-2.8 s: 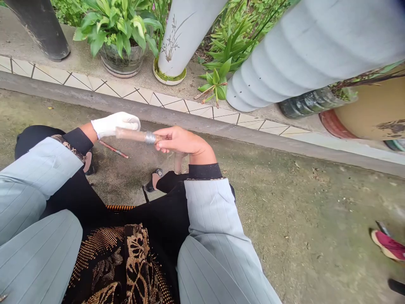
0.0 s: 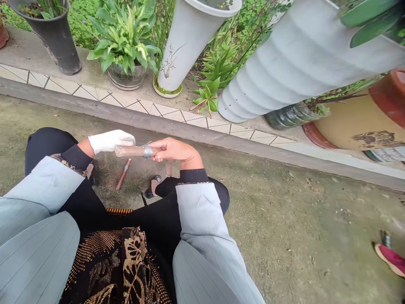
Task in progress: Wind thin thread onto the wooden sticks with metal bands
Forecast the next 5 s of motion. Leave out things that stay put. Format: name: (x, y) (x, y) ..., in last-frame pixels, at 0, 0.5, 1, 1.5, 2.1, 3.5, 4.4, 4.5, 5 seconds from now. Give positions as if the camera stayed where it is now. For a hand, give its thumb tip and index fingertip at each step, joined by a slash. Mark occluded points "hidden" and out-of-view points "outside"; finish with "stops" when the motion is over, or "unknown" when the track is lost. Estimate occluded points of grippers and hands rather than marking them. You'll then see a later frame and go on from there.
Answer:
thick bent wooden stick with silver band: (153, 152) (151, 139) (171, 129) (143, 165) (149, 159) (169, 129) (155, 145) (153, 150) (169, 133)
thin reddish wooden stick: (123, 174) (125, 175) (132, 172) (137, 174) (138, 171) (135, 164) (134, 159) stops
thin thread: hidden hidden (150, 130) (135, 153) (138, 150) (149, 138) stops
left hand: (134, 148)/(129, 150) (136, 155)/(132, 159) (141, 146)/(138, 153) (131, 144)/(128, 149) (132, 145)/(130, 149) (139, 152)/(138, 157) (137, 155)/(131, 158) (135, 151)/(131, 155) (140, 153)/(138, 158)
right hand: (155, 161)/(142, 153) (150, 145)/(150, 145) (166, 124)/(165, 130) (147, 172)/(146, 171) (152, 164)/(151, 164) (161, 131)/(162, 132) (155, 149)/(155, 149) (153, 155)/(153, 156) (161, 133)/(158, 136)

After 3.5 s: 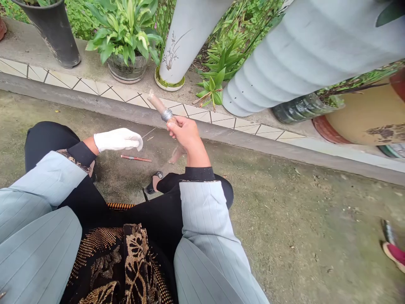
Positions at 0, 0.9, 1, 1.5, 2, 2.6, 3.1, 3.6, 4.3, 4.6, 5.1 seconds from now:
thick bent wooden stick with silver band: (171, 122) (157, 139) (155, 145) (171, 126) (155, 144) (151, 157) (173, 125) (163, 138) (147, 149) (146, 156) (162, 138)
thin reddish wooden stick: (136, 159) (135, 154) (135, 153) (133, 153) (131, 155) (122, 153) hidden hidden hidden hidden hidden
thin thread: (150, 132) (151, 130) (151, 130) (152, 129) (147, 139) (141, 150) (149, 134) hidden hidden hidden (147, 136)
left hand: (140, 146)/(139, 151) (138, 149)/(133, 153) (136, 145)/(132, 149) (141, 147)/(139, 153) (137, 137)/(135, 142) (136, 144)/(135, 149) (139, 149)/(138, 156) unknown
right hand: (163, 125)/(164, 126) (156, 144)/(157, 143) (155, 150)/(154, 150) (163, 126)/(160, 129) (153, 153)/(149, 150) (154, 161)/(152, 160) (165, 123)/(166, 126) (157, 146)/(156, 145) (147, 153)/(148, 154) (145, 159)/(147, 161) (155, 132)/(156, 133)

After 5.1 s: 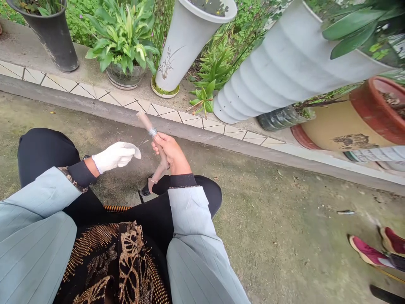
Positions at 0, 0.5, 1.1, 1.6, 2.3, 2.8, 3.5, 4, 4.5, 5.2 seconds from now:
thick bent wooden stick with silver band: (158, 144) (157, 142) (152, 145) (151, 145) (148, 145) (148, 145) (150, 148) (150, 151) (151, 147) (151, 147)
thin thread: (144, 142) (142, 145) (142, 145) (140, 143) (136, 144) (137, 145) (138, 148) (136, 148) (140, 143) (138, 145)
left hand: (137, 152)/(139, 158) (140, 158)/(139, 165) (140, 148)/(141, 149) (140, 147)/(139, 148) (137, 148)/(138, 148) (134, 149)/(133, 150) (137, 151)/(137, 153) (140, 158)/(137, 157) (138, 144)/(139, 149) (141, 151)/(137, 151)
right hand: (152, 138)/(152, 139) (148, 141)/(148, 136) (140, 144)/(145, 141) (140, 141)/(143, 139) (136, 144)/(140, 142) (138, 144)/(141, 141) (138, 150)/(142, 146) (139, 154)/(142, 149) (140, 145)/(144, 142) (140, 146)/(143, 143)

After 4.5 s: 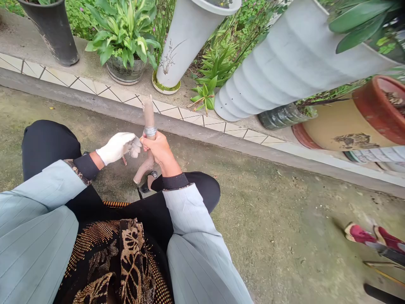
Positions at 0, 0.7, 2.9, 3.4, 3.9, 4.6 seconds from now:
thick bent wooden stick with silver band: (151, 142) (150, 142) (149, 149) (176, 120) (147, 152) (152, 148)
thin thread: (140, 139) (137, 140) hidden (149, 127) hidden hidden
right hand: (140, 140)/(143, 137) (140, 141)/(143, 138) (150, 154)/(150, 153) (167, 117)/(168, 122) (149, 156)/(149, 155) (153, 152)/(154, 152)

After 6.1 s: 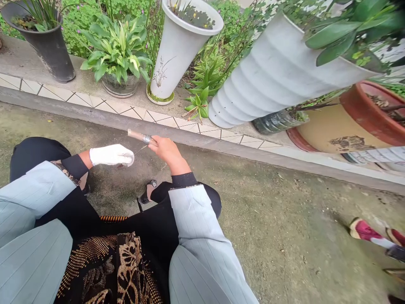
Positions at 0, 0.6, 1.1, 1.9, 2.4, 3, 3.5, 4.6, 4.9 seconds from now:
thick bent wooden stick with silver band: (152, 142) (142, 171) (157, 136) (154, 144) (165, 135) (141, 167) (160, 135) (152, 148) (152, 141)
thin reddish wooden stick: hidden (126, 175) (117, 167) (116, 163) (117, 162) (118, 162) (115, 170) (121, 165) (121, 163)
thin thread: (140, 149) (133, 161) (143, 145) hidden hidden (129, 159) (142, 144) (140, 146) (140, 147)
left hand: (133, 162)/(129, 165) (131, 154)/(127, 156) (132, 159)/(129, 163) (127, 153)/(125, 159) (128, 144)/(127, 150) (126, 151)/(124, 155) (132, 160)/(128, 165) (130, 144)/(129, 148) (131, 154)/(127, 158)
right hand: (150, 146)/(151, 142) (146, 176)/(143, 177) (153, 139)/(154, 136) (153, 150)/(153, 148) (161, 133)/(158, 136) (143, 176)/(137, 172) (153, 135)/(155, 136) (145, 155)/(140, 151) (148, 145)/(149, 142)

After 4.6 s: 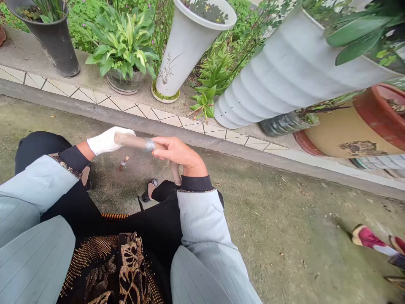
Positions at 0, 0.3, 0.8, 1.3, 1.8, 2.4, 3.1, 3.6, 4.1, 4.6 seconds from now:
thick bent wooden stick with silver band: (156, 147) (155, 139) (162, 133) (145, 172) (159, 138) (146, 164) (148, 161) (162, 136) (163, 141) (148, 161)
thin reddish wooden stick: (123, 163) (124, 161) (115, 162) (105, 163) (118, 169) (119, 158) (121, 163) (123, 168) (117, 161) (119, 161)
thin thread: (144, 145) (143, 145) (144, 135) (136, 165) (146, 146) (137, 153) (137, 152) (148, 145) (142, 149) (136, 152)
left hand: (133, 142)/(132, 146) (134, 152)/(130, 156) (137, 150)/(134, 155) (135, 159)/(130, 162) (136, 157)/(132, 161) (129, 144)/(128, 149) (133, 147)/(131, 150) (135, 160)/(134, 164) (133, 142)/(133, 147) (128, 144)/(128, 148)
right hand: (149, 153)/(144, 149) (152, 144)/(152, 141) (157, 132)/(156, 135) (148, 178)/(143, 177) (156, 141)/(157, 139) (148, 172)/(144, 171) (149, 166)/(147, 166) (157, 138)/(158, 136) (152, 144)/(150, 142) (149, 168)/(147, 168)

